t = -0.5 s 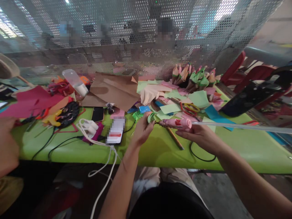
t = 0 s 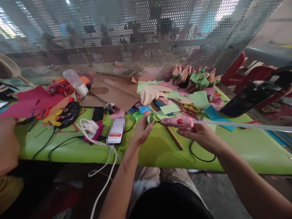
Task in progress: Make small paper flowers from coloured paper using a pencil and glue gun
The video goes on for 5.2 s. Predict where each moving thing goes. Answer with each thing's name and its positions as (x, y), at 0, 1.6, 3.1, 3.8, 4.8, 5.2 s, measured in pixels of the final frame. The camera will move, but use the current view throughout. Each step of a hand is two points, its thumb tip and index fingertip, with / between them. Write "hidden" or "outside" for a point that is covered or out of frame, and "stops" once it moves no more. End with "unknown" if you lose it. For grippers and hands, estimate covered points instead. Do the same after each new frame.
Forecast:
pink glue gun: (181, 122) (195, 121) hidden hidden hidden hidden
yellow pencil: (175, 138) (169, 135) (175, 114) (174, 113) stops
right hand: (174, 131)/(183, 136) (172, 135)/(168, 139) (171, 114)/(174, 114) (170, 114)/(173, 113) (167, 116)/(167, 116) (167, 117)/(168, 117)

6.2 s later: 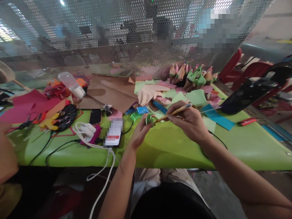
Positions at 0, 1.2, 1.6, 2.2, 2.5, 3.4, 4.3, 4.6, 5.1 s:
yellow pencil: (173, 113) (171, 116) (173, 115) (171, 117) (172, 117) (174, 117) (177, 115) (186, 115) (169, 116)
right hand: (167, 116)/(169, 117) (167, 118)/(168, 120) (168, 118)/(168, 119) (168, 118)/(168, 120) (169, 119)/(168, 119) (169, 119)/(169, 120) (172, 117)/(173, 117) (181, 116)/(182, 115) (162, 120)/(159, 114)

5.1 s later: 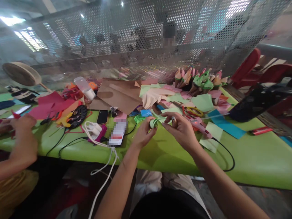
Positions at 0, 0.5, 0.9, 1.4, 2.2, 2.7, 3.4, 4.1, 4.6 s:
yellow pencil: (170, 120) (164, 122) (168, 119) (161, 127) (162, 128) (165, 127) (166, 126) (165, 127) (164, 128)
right hand: (163, 123)/(160, 117) (158, 125)/(155, 124) (162, 121)/(160, 120) (160, 127)/(153, 128) (159, 127)/(155, 129) (158, 124)/(159, 129) (159, 123)/(160, 128) (159, 126)/(158, 129) (159, 127)/(156, 128)

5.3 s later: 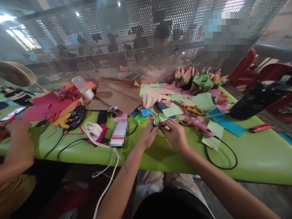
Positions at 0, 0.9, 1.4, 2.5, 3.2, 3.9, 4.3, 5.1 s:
yellow pencil: (166, 127) (165, 128) (164, 129) (164, 128) (165, 125) (165, 129) (181, 129) (174, 124)
left hand: (158, 126)/(159, 118) (157, 125)/(159, 117) (155, 124)/(159, 117) (154, 123)/(156, 116) (150, 121)/(153, 116) stops
right hand: (161, 126)/(159, 129) (159, 127)/(158, 130) (161, 129)/(158, 130) (160, 127)/(156, 127) (162, 124)/(158, 125) (162, 126)/(156, 125) (183, 117)/(170, 122) (169, 119)/(164, 126)

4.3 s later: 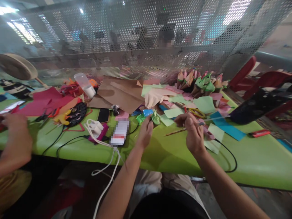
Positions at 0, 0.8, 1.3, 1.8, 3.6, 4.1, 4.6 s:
yellow pencil: (184, 130) (178, 125) (176, 125) (180, 125) (175, 121) (175, 122) (178, 122)
right hand: (187, 118)/(173, 123) (173, 119)/(167, 126) (172, 119)/(167, 127) (177, 119)/(169, 125) (169, 115)/(169, 125) (167, 116)/(168, 126) (174, 116)/(171, 125)

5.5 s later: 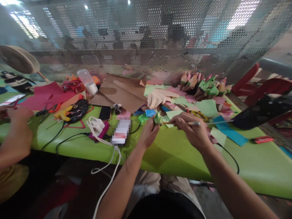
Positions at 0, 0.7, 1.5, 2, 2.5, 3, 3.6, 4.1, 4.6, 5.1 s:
yellow pencil: (181, 123) (179, 124) (171, 127) (168, 131) (168, 132) (168, 129) (171, 127) (171, 126) (171, 128) (173, 127)
right hand: (176, 117)/(172, 126) (173, 119)/(170, 126) (167, 126)/(161, 126) (166, 127)/(160, 125) (165, 128)/(158, 125) (165, 127)/(158, 125) (166, 126)/(161, 126) (167, 125)/(162, 125) (167, 127)/(160, 126) (169, 126)/(163, 127)

